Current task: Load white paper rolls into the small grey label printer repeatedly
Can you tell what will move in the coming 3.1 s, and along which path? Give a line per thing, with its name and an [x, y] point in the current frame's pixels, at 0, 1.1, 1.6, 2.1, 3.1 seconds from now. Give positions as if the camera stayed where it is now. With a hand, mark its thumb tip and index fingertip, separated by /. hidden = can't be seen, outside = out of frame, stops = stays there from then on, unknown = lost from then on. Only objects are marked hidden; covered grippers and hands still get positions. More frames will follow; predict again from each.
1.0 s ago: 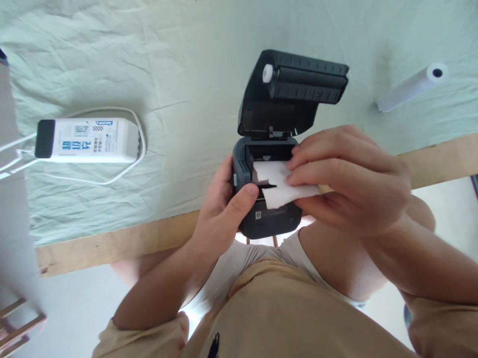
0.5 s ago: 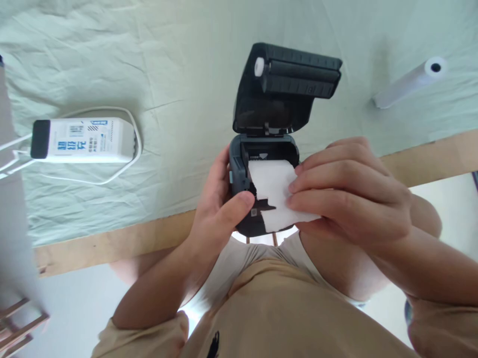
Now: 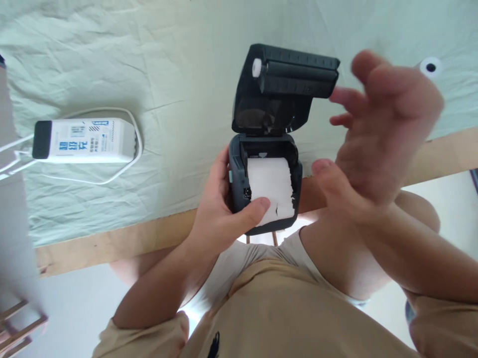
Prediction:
white paper roll with wide black core: [269, 179] [272, 204] [268, 202] [273, 185] [367, 98]
left hand: [265, 202]/[240, 148] [239, 164]/[252, 148] [225, 157]/[240, 163] [228, 154]/[242, 161] [251, 172]/[254, 156]
right hand: [313, 165]/[336, 90] [277, 181]/[267, 134] [282, 181]/[276, 146] unknown

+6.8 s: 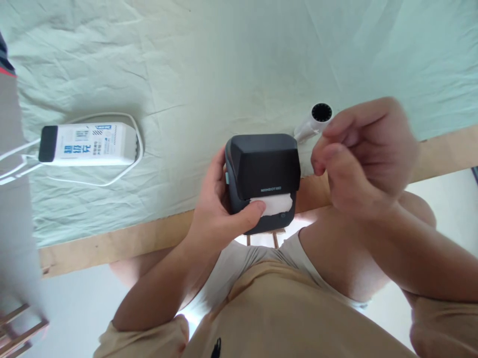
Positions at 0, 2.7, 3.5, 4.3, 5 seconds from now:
white paper roll with wide black core: [314, 121] [314, 121] [314, 121] [286, 152] [261, 180]
white paper roll with narrow core: [272, 204] [424, 69] [382, 79] stops
left hand: [267, 200]/[236, 146] [211, 152]/[241, 168] [208, 158]/[229, 165] [232, 170]/[250, 163] [248, 170]/[249, 158]
right hand: [315, 143]/[315, 139] [372, 69]/[388, 84] [309, 141]/[321, 91] unknown

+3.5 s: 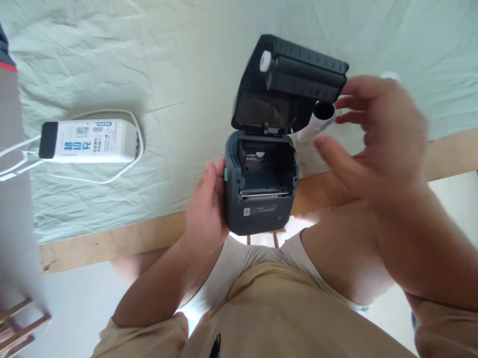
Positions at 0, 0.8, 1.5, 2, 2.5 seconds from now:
white paper roll with wide black core: [317, 122] [288, 152] [262, 180] [265, 181] [270, 206]
left hand: [209, 156]/[230, 164] [234, 169]/[252, 162] [250, 170]/[251, 158] [266, 195]/[248, 157] [262, 198]/[250, 156]

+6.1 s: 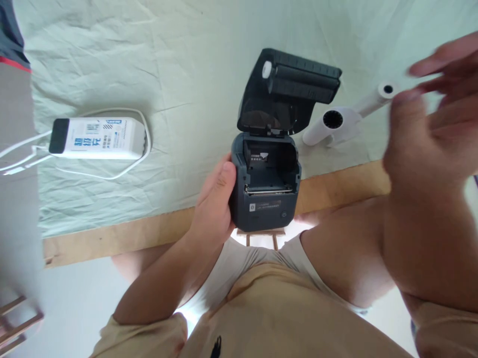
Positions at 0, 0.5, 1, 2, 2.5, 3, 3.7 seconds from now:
white paper roll with narrow core: [374, 100] [376, 102] [300, 147] [270, 182] [271, 183] [271, 202] [271, 200]
left hand: [233, 154]/[248, 159] [229, 150]/[248, 159] [253, 155]/[257, 155] [256, 170]/[257, 167] [275, 198]/[256, 158] [274, 191]/[254, 157] [261, 165]/[253, 152]
right hand: [372, 105]/[391, 67] [343, 126]/[359, 84] [289, 160]/[292, 151] [277, 201]/[277, 217] [290, 198]/[284, 183] [286, 177]/[288, 179] [276, 178]/[271, 128]

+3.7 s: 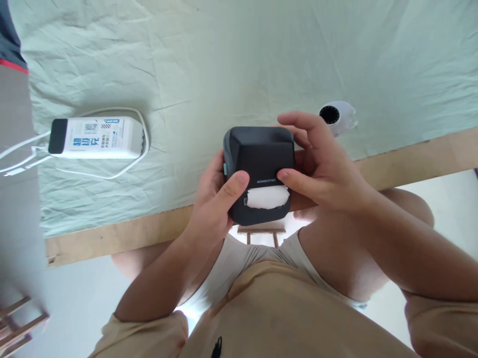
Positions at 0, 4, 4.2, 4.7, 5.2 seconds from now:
white paper roll with wide black core: [331, 117] [313, 157] [277, 156] [263, 173] [264, 174]
white paper roll with narrow core: [267, 196] [379, 93] stops
left hand: [257, 162]/[251, 149] [253, 152]/[259, 157] [252, 153]/[258, 158] [250, 158]/[256, 159] [272, 197]/[255, 159]
right hand: [274, 174]/[268, 125] [285, 171]/[292, 163] [280, 157]/[279, 167] [266, 194]/[269, 198] [272, 200]/[271, 192]

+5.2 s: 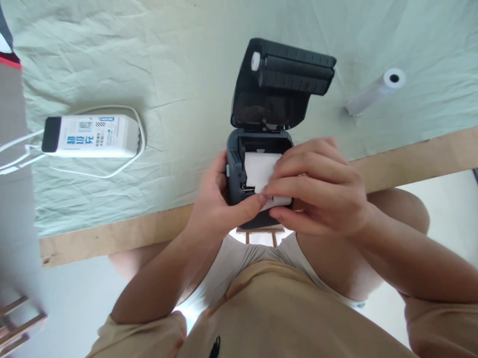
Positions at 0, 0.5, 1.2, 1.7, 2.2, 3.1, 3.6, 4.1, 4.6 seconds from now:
white paper roll with wide black core: [261, 173] [271, 198] [267, 200] [266, 201] [268, 206] [270, 204] [269, 202] [268, 200] [265, 174]
left hand: [270, 197]/[253, 159] [268, 204]/[248, 157] [243, 157]/[253, 153] [243, 161]/[250, 148] [248, 157]/[254, 144] [244, 158]/[252, 157] [238, 150]/[253, 157] [222, 145]/[241, 164] [222, 146]/[238, 159]
right hand: [269, 200]/[269, 192] [307, 164]/[300, 127] [272, 180]/[268, 127] [289, 158]/[264, 133] [288, 159]/[265, 135] [290, 165]/[267, 136] [293, 161]/[268, 137] [282, 188]/[279, 144] [308, 139]/[305, 129]

